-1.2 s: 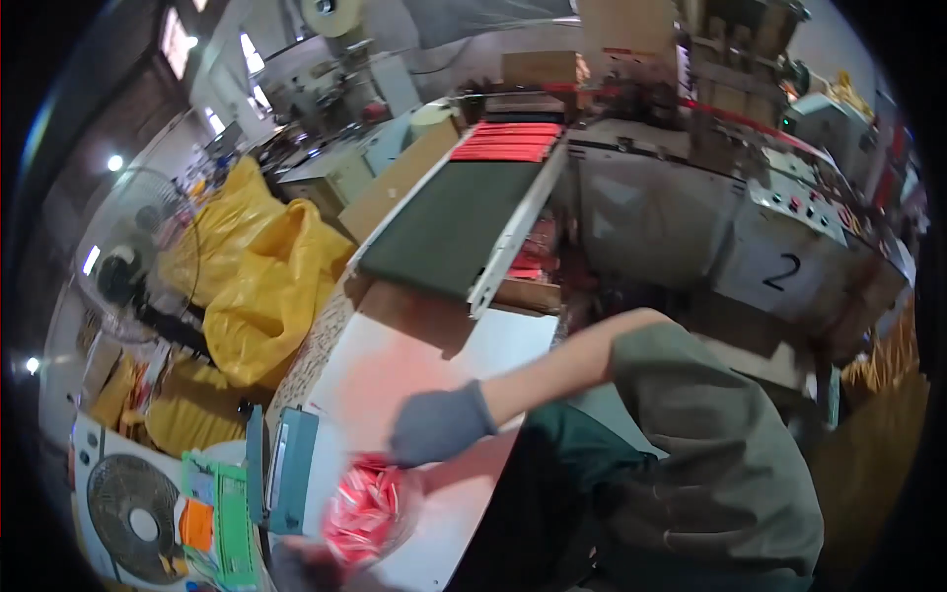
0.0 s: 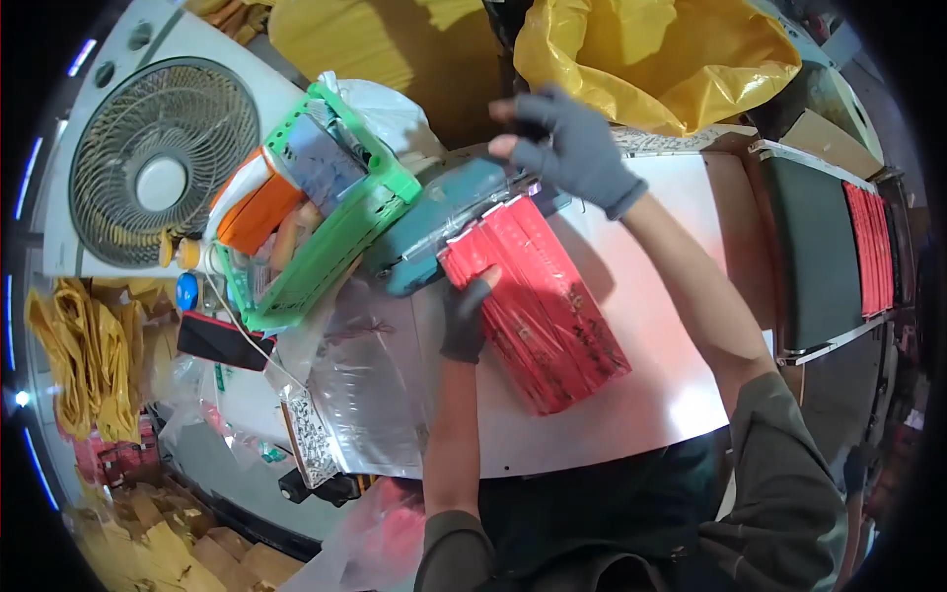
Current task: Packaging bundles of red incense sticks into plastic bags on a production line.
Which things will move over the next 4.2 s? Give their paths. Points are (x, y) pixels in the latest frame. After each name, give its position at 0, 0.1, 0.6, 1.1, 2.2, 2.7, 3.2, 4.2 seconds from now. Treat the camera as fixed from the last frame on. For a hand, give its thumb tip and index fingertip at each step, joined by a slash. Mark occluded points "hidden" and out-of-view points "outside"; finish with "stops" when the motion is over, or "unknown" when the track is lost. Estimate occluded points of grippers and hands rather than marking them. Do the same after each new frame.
plastic bag of red incense sticks: (536, 305) (541, 294) (512, 317) (523, 290) hidden hidden (554, 249) (554, 249)
teal heat sealer arm: (441, 207) (461, 212) (468, 203) (476, 174) stops
left hand: (491, 273)/(483, 250) (502, 275)/(490, 253) (484, 312)/(513, 313) (499, 282)/(482, 278) (838, 416)/(832, 417) (806, 518)/(797, 523) outside outside
right hand: (503, 146)/(507, 114) (526, 158)/(531, 145) (511, 188)/(516, 152) (756, 472)/(751, 468) (788, 536)/(773, 535) outside outside/(549, 582) unknown

